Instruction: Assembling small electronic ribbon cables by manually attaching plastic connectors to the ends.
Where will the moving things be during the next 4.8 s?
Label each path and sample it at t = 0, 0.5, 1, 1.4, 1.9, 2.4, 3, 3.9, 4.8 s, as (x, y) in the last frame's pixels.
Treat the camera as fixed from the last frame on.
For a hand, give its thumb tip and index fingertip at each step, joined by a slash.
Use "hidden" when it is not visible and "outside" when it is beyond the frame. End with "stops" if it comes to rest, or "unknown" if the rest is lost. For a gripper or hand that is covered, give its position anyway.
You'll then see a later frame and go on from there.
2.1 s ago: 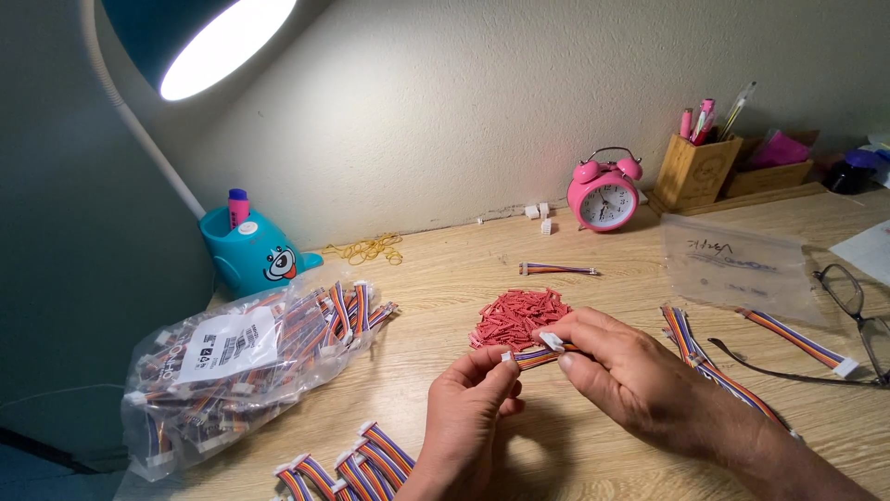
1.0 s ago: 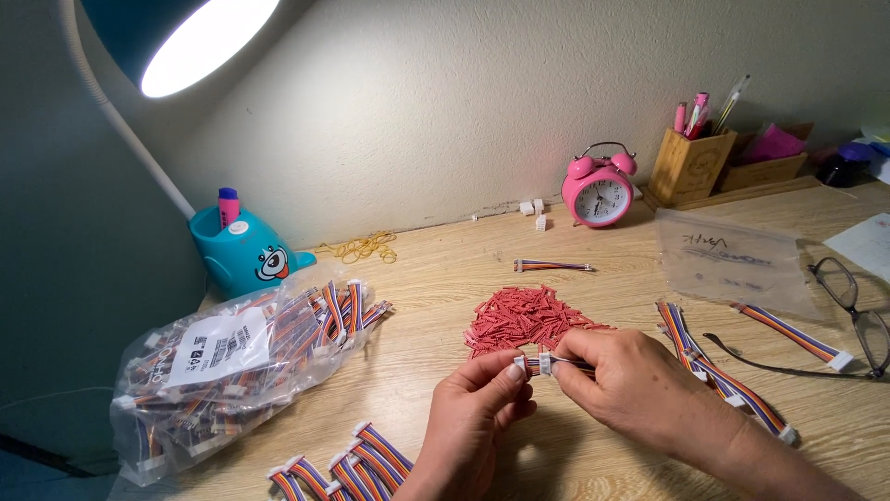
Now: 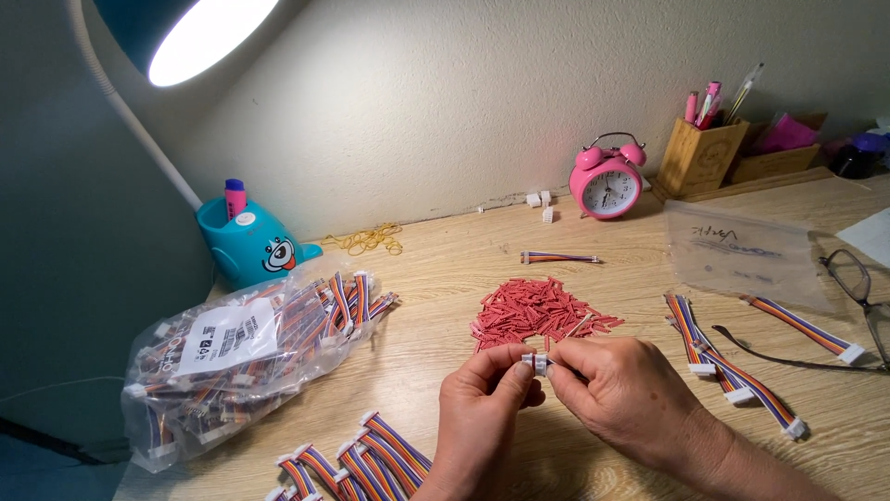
multicolored ribbon cable with white connector: (540, 362) (537, 351) (542, 353) (441, 362) (386, 433) stops
ribbon cable with large white connector: (549, 365) (555, 355) (546, 360) (711, 288) (720, 330) (639, 275) (623, 294) (612, 333) (569, 316)
multicolored ribbon cable with white connector: (755, 388) (755, 388) (755, 388) (755, 388) (755, 360) (589, 326) (557, 317) (527, 314) (517, 337)
left hand: (529, 365)/(531, 354) (523, 357)/(526, 346) (531, 362)/(532, 350) (396, 354)/(409, 332) (374, 390)/(378, 352) (568, 365)/(573, 346) (517, 336)/(517, 334) (499, 339)/(502, 322) (511, 340)/(508, 330)
right hand: (552, 367)/(573, 386) (553, 359)/(572, 379) (549, 364)/(558, 380) (683, 315)/(687, 300) (700, 344)/(708, 348) (597, 281)/(599, 277) (586, 300)/(591, 299) (598, 345)/(607, 337) (540, 326)/(532, 329)

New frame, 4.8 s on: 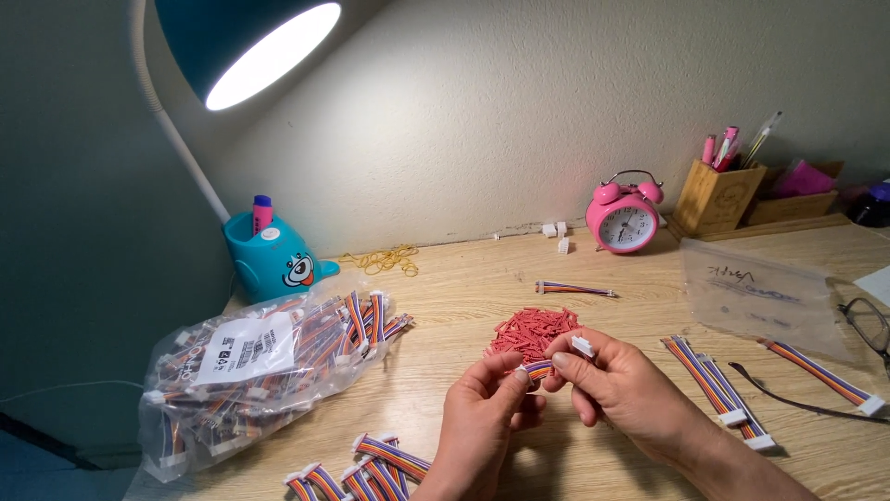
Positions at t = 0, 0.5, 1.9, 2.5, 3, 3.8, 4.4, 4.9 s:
ribbon cable with large white connector: (585, 349) (576, 391) (584, 385) (584, 390) (582, 392) (570, 382) (551, 387) (545, 392)
multicolored ribbon cable with white connector: (540, 369) (549, 376) (558, 381) stops
left hand: (526, 370)/(523, 359) (537, 374)/(533, 361) (539, 384)/(537, 375) (539, 387)/(542, 378) (536, 381)/(533, 374) (529, 379)/(530, 371) (532, 383)/(533, 375) (533, 387)/(534, 378)
right hand: (556, 358)/(548, 361) (590, 411)/(544, 357) (555, 395)/(550, 380) (549, 399)/(545, 384) (542, 399)/(535, 376) (572, 379)/(575, 391) (557, 387)/(571, 400) (553, 392)/(567, 408)

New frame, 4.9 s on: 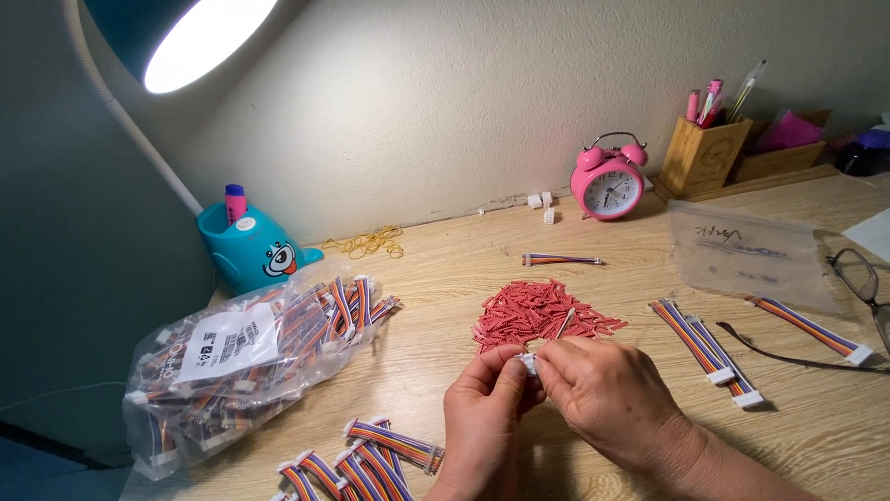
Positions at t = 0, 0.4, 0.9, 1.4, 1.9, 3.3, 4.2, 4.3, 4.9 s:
ribbon cable with large white connector: (533, 363) (553, 353) (533, 356) (680, 311) (671, 292) (632, 290) (597, 332) (602, 317) (587, 326)
multicolored ribbon cable with white connector: (535, 358) (533, 349) (542, 348) (386, 440) (375, 432) stops
multicolored ribbon cable with white connector: (687, 341) (687, 341) (687, 341) (687, 341) (699, 341) (545, 286) (530, 294) (531, 298) (546, 334)
left hand: (522, 360)/(523, 351) (515, 353)/(518, 343) (516, 354)/(518, 343) (329, 404)/(355, 396) (524, 377)/(532, 359) (504, 321)/(497, 298) (496, 325)/(490, 307) (499, 328)/(492, 309) (529, 337)/(522, 319)
right hand: (541, 363)/(556, 377) (559, 354)/(563, 367) (539, 357)/(545, 370) (666, 329)/(697, 330) (652, 309)/(680, 316) (599, 311)/(587, 295) (590, 348)/(604, 339) (583, 331)/(589, 333) (549, 349)/(531, 328)

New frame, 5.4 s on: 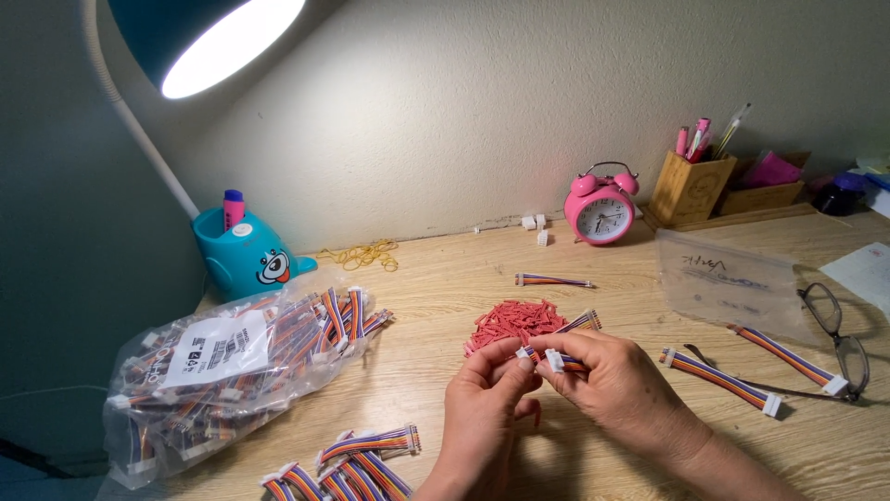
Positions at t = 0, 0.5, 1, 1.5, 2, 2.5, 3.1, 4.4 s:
multicolored ribbon cable with white connector: (560, 334) (544, 362) (546, 365) (542, 364) (543, 363) (539, 366) (542, 360) (548, 366)
left hand: (530, 359)/(521, 342) (532, 361)/(535, 349) (533, 365)/(534, 356) (530, 363)/(530, 354) (531, 359)/(529, 351) (527, 364)/(523, 354) (528, 362)/(528, 349) (534, 362)/(537, 362)
right hand: (538, 370)/(527, 346) (554, 369)/(522, 346) (564, 371)/(522, 348) (556, 370)/(522, 346) (561, 371)/(524, 344) (538, 376)/(524, 352) (540, 370)/(532, 350) (543, 379)/(530, 347)

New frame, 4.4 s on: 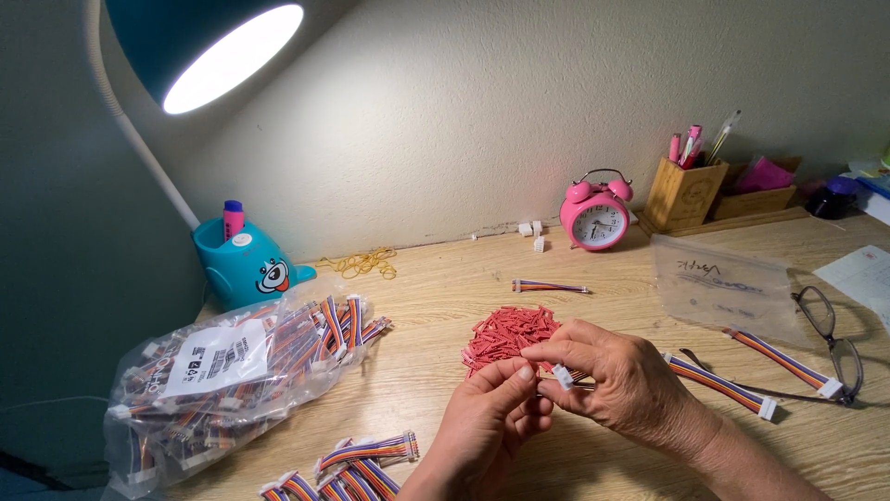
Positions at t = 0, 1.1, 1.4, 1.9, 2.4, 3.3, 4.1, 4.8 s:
ribbon cable with large white connector: (572, 377) (546, 362) (552, 367) (555, 373) (552, 376) (562, 341) (549, 370) (533, 372)
multicolored ribbon cable with white connector: (545, 372) (519, 358) (523, 362) (527, 368) (526, 367) (537, 359) (527, 369) (521, 371)
left hand: (531, 368)/(534, 368) (503, 360)/(498, 346) (508, 364)/(503, 350) (512, 365)/(507, 354) (514, 367)/(509, 355) (505, 364)/(503, 348) (521, 373)/(518, 360) (516, 373)/(516, 361)
right hand: (540, 385)/(527, 353) (514, 366)/(508, 349) (518, 372)/(512, 355) (521, 375)/(515, 359) (519, 376)/(511, 355) (561, 360)/(536, 324) (548, 371)/(549, 371) (538, 374)/(542, 383)

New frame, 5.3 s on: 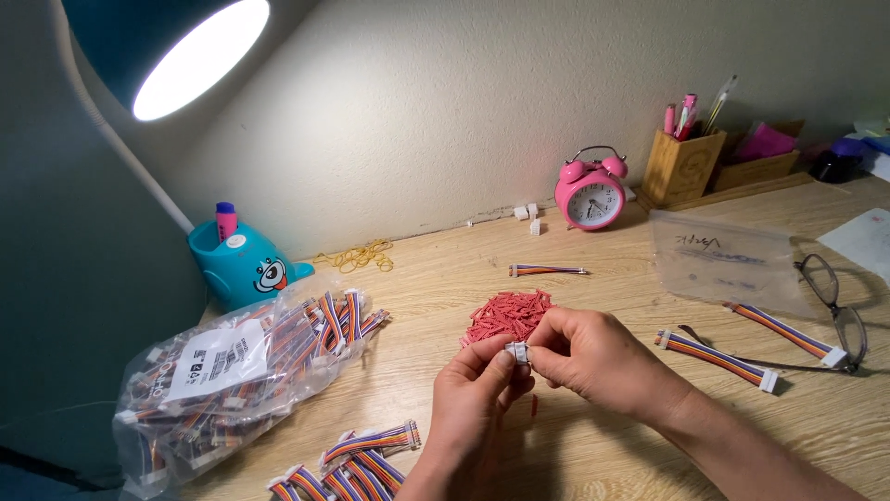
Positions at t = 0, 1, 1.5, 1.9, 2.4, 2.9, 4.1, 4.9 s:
ribbon cable with large white connector: (527, 354) (650, 290) (538, 356) (528, 364) (678, 306) (664, 315) (650, 263) (638, 296)
multicolored ribbon cable with white connector: (517, 352) (485, 322) (513, 357) (515, 362) (391, 437) hidden (369, 441) (369, 441)
multicolored ribbon cable with white connector: (716, 358) (716, 358) (716, 358) (716, 358) (716, 358) (691, 370) (637, 320) (547, 332)
left hand: (511, 354)/(510, 342) (435, 339)/(441, 319) (499, 359)/(494, 339) (510, 365)/(507, 347) (403, 410)/(421, 396) (467, 399)/(478, 374) (574, 386)/(569, 362) (506, 332)/(503, 317)
right hand: (534, 356)/(537, 364) (629, 313)/(643, 308) (539, 358)/(541, 368) (529, 364)/(530, 374) (661, 335)/(660, 314) (663, 345)/(680, 329) (613, 281)/(623, 288) (598, 322)/(593, 317)

